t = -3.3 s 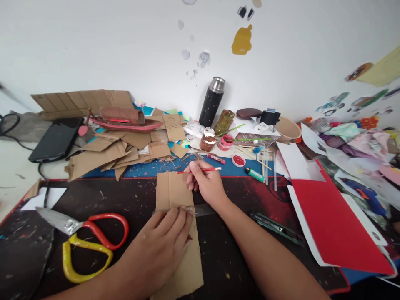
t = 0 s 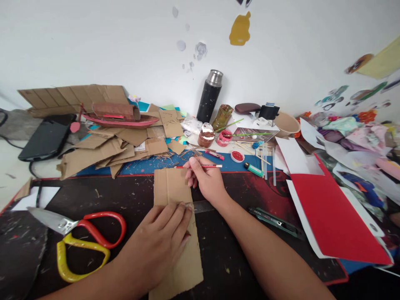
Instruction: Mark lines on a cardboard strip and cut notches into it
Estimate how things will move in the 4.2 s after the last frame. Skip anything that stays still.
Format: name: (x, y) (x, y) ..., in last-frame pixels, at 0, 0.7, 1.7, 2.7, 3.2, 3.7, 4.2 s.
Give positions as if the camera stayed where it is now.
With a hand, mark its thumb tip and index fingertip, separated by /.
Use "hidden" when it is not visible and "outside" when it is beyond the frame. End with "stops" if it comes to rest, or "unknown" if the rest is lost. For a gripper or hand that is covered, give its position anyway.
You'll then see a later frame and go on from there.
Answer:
red pencil: (199, 167) (204, 166) (207, 164) (205, 167) (204, 168) (203, 168) (201, 170)
clear plastic ruler: (186, 208) (176, 209) (184, 204) (169, 203) (168, 202) (168, 200) (156, 204)
brown cardboard strip: (176, 227) (175, 229) (191, 221) stops
scissors with red and yellow handles: (72, 230) (72, 230) (72, 230) (72, 230) (59, 232) stops
left hand: (190, 231)/(192, 210) (163, 235)/(176, 216) (177, 252)/(187, 224) (152, 233)/(171, 210) (128, 243)/(154, 223) (154, 213)/(169, 199) (128, 210)/(156, 198)
right hand: (188, 155)/(184, 169) (195, 153)/(189, 167) (200, 149)/(192, 165) (194, 153)/(189, 169) (193, 155)/(187, 171) (191, 156)/(186, 171) (189, 157)/(185, 172)

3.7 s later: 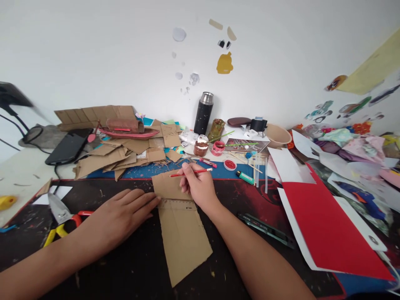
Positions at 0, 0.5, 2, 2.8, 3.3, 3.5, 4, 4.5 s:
red pencil: (192, 172) (190, 174) (189, 176) (189, 175) (188, 175) (190, 173) (181, 181) (196, 170)
clear plastic ruler: (161, 203) (150, 206) (161, 210) (151, 208) (163, 239) (161, 235) (154, 236) (155, 229)
brown cardboard strip: (179, 223) (179, 223) (179, 223) (179, 223) (179, 223) (179, 223) (170, 228) (170, 231)
left hand: (147, 213)/(162, 203) (125, 210)/(150, 200) (142, 209)/(163, 202) (132, 207)/(154, 197) (146, 226)/(162, 226) (145, 225)/(164, 224) (143, 221)/(155, 226) (129, 234)/(155, 224)
right hand: (180, 161)/(178, 176) (179, 162)/(177, 177) (178, 162)/(178, 178) (178, 163)/(176, 179) (179, 161)/(178, 177) (184, 159)/(180, 176) (171, 167)/(169, 184) (191, 154)/(186, 171)

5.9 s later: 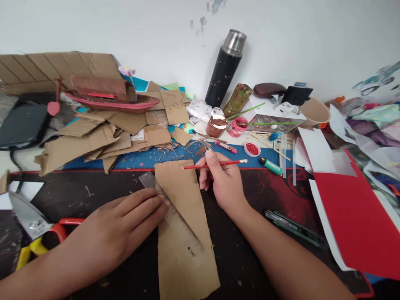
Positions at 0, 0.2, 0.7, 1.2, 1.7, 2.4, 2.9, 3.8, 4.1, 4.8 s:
red pencil: (214, 164) (213, 164) (214, 166) (212, 168) (210, 168) (209, 168) (210, 168) (209, 169) (208, 169) (206, 171)
left hand: (143, 221)/(167, 207) (142, 219)/(167, 207) (144, 217)/(169, 206) (148, 213)/(170, 198) (149, 213)/(173, 198) (151, 210)/(168, 199) (159, 204)/(168, 188) (161, 206)/(169, 188) stops
right hand: (205, 147)/(198, 167) (204, 148)/(197, 168) (205, 148)/(197, 168) (201, 150)/(195, 170) (198, 152)/(193, 173) (197, 152)/(192, 173) (196, 152)/(192, 173) (196, 154)/(192, 173) (196, 154)/(191, 174) (192, 156)/(188, 177)

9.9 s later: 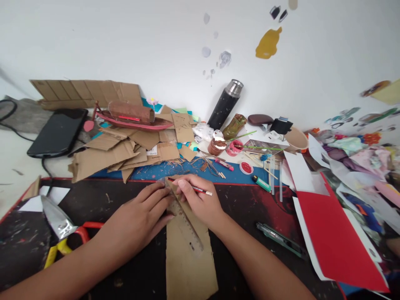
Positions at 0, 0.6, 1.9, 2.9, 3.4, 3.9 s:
red pencil: (191, 187) (190, 187) (192, 191) (201, 197) stops
right hand: (178, 180)/(172, 188) (176, 181)/(170, 188) (180, 182)/(176, 196) (189, 184)/(184, 202) (189, 187)/(186, 206) (188, 187)/(185, 207)

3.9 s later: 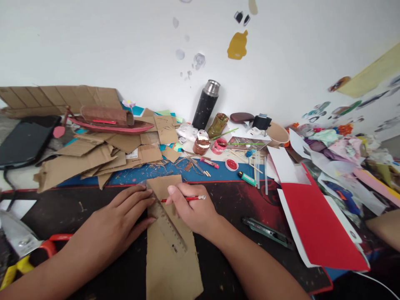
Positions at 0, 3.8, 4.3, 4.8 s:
red pencil: (182, 199) (189, 183) (188, 183) (185, 184)
brown cardboard strip: (171, 236) (171, 236) (173, 240) (179, 240)
right hand: (167, 187)/(166, 208) (180, 166)/(174, 185) (180, 167)/(174, 185) (178, 169)/(171, 186)

